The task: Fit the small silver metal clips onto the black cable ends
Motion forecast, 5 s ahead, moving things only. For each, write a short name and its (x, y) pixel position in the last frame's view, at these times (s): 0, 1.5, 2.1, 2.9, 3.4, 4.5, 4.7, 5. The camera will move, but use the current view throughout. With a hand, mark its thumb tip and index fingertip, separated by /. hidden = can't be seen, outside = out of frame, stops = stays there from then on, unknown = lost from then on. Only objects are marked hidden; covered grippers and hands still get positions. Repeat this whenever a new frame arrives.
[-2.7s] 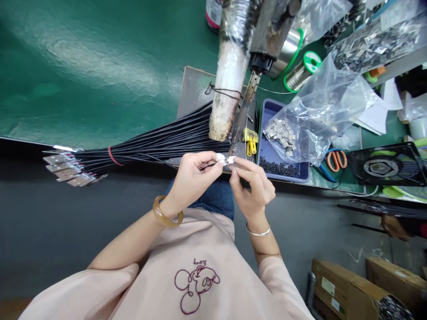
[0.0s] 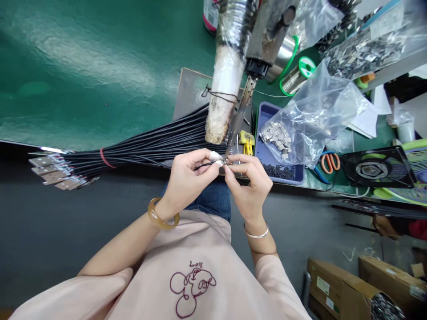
small silver metal clip: (227, 160) (226, 163) (229, 170) (229, 188) (227, 169) (228, 171) (228, 176) (229, 180)
thin solder wire: (238, 144) (243, 137) (250, 139) (258, 115) (269, 143) (249, 138) stops
left hand: (219, 164)/(221, 166) (218, 165)/(222, 169) (220, 174)/(221, 178) (224, 190)/(219, 195) (221, 175)/(218, 178) (219, 180)/(215, 184) (218, 182)/(216, 187) (219, 180)/(219, 186)
right hand: (227, 168)/(226, 173) (229, 171)/(227, 177) (234, 178)/(234, 174) (258, 154)/(257, 154) (270, 165)/(273, 169) (229, 177)/(227, 177) (230, 171)/(232, 167) (232, 172)/(229, 173)

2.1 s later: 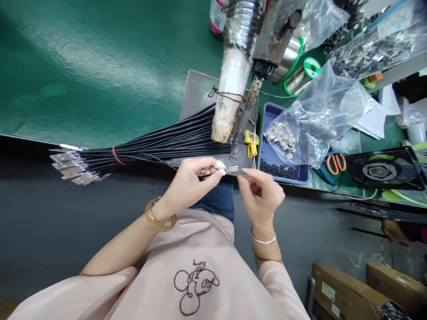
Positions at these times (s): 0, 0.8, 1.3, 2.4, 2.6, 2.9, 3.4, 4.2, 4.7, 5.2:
small silver metal clip: (234, 168) (234, 186) (232, 167) (232, 169) (233, 175) (233, 178) (230, 171) (229, 164) (229, 164) (232, 177)
thin solder wire: (255, 138) (262, 115) (274, 142) (254, 137) (253, 137) (253, 136) (252, 135) (248, 137) (251, 140) (272, 160)
left hand: (225, 172)/(226, 176) (229, 188)/(224, 192) (226, 173)/(223, 175) (223, 178)/(220, 182) (223, 180)/(221, 184) (224, 178)/(224, 183) (224, 175)/(226, 180) (223, 164)/(223, 170) (223, 163)/(222, 172) (222, 176)/(224, 182)
right hand: (239, 176)/(239, 171) (262, 153)/(261, 153) (275, 164)/(278, 168) (234, 175)/(232, 175) (235, 169)/(236, 166) (237, 170)/(234, 171) (238, 176)/(233, 171) (234, 166)/(235, 169) (235, 166)/(236, 171) (270, 180)/(272, 180)

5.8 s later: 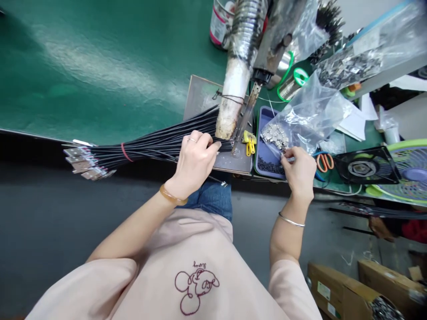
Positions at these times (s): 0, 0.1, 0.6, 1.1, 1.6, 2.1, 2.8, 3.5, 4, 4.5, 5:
small silver metal clip: hidden hidden hidden (260, 162) (232, 163) (239, 161) (233, 155) stops
thin solder wire: (275, 120) (274, 118) (268, 113) (251, 133) (258, 136) (254, 131) (256, 134) (256, 137) (255, 137) (245, 136) (242, 139)
left hand: (217, 151)/(220, 150) (218, 151)/(218, 154) (226, 169)/(227, 170) (231, 170)/(232, 170) (227, 167)/(218, 180) (227, 166)/(226, 170) (228, 159)/(227, 165) stops
right hand: (286, 157)/(286, 159) (283, 156)/(284, 160) (271, 157)/(277, 162) (261, 165)/(262, 168) (236, 169)/(234, 170) (241, 171)/(239, 168) (235, 167)/(234, 169) (233, 167)/(231, 172) (232, 166)/(232, 172) (237, 164)/(235, 167) (236, 164)/(234, 167)

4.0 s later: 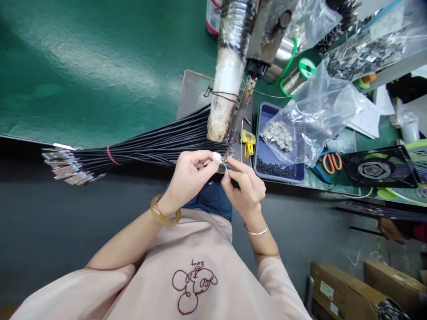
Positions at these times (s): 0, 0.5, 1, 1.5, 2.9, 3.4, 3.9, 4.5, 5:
small silver metal clip: (226, 158) (228, 160) (228, 158) (228, 161) (228, 164) (226, 165) (226, 158) (229, 163) (228, 172)
thin solder wire: (252, 138) (241, 138) (238, 140) (238, 142) (241, 138) (251, 139) (251, 137) (246, 142) (249, 143)
left hand: (222, 161)/(221, 169) (222, 164)/(226, 168) (221, 162)/(224, 167) (221, 164)/(222, 171) (223, 168)/(226, 172) (225, 167)/(223, 168) (223, 162)/(223, 163) (222, 167)/(225, 169) (216, 176)/(220, 181)
right hand: (227, 170)/(225, 177) (232, 168)/(230, 171) (230, 168)/(228, 172) (231, 167)/(230, 172) (232, 171)/(230, 175) (230, 169)/(230, 174) (229, 163)/(227, 168) (235, 166)/(236, 168) (237, 175)/(234, 174)

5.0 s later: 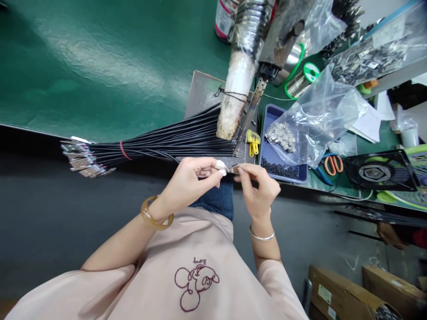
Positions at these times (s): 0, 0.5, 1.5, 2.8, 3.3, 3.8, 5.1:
thin solder wire: (256, 142) (252, 143) (271, 110) (271, 110) (260, 133) (257, 134) (254, 134)
left hand: (224, 173)/(227, 177) (223, 174)/(225, 182) (233, 174)/(229, 180) (230, 170)/(229, 174) (229, 171)/(225, 174) (227, 173)/(222, 178) (227, 174)/(223, 177)
right hand: (243, 172)/(240, 171) (229, 175)/(225, 175) (267, 162)/(266, 162) (274, 154)/(276, 158) (244, 167)/(240, 171) (241, 164)/(238, 175) (238, 165)/(235, 177)

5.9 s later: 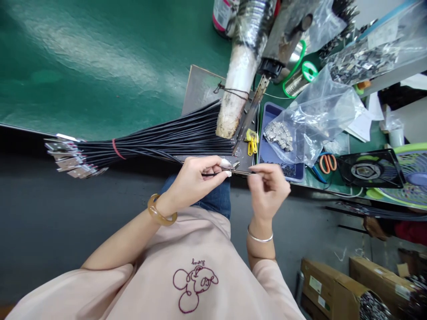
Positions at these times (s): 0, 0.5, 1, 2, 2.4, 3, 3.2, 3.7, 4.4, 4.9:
black cable: (155, 153) (156, 153) (162, 150) (155, 145) (153, 144) (153, 144) (153, 144) hidden hidden hidden
small silver metal clip: (236, 165) (232, 163) (234, 158) (221, 185) stops
thin solder wire: (254, 147) (253, 138) (257, 136) (262, 136) (306, 169) (272, 114) (272, 112) (267, 121) (263, 146) (266, 141)
bundle of black cables with red band: (145, 142) (145, 142) (145, 142) (145, 142) (151, 139) (147, 128) stops
left hand: (228, 173)/(228, 175) (228, 164)/(225, 170) (231, 157)/(226, 164) (194, 148)/(197, 142) (173, 124)/(169, 119) (214, 147)/(213, 149) (219, 153)/(217, 157) (221, 180)/(221, 183) (230, 181)/(234, 173) (235, 182)/(233, 177)
right hand: (251, 170)/(251, 173) (237, 168)/(238, 171) (237, 161)/(238, 164) (270, 165)/(272, 169) (307, 199)/(306, 196) (287, 149)/(284, 150) (284, 149)/(281, 150) (277, 157)/(275, 159) (253, 178)/(248, 181) (254, 179)/(253, 185)

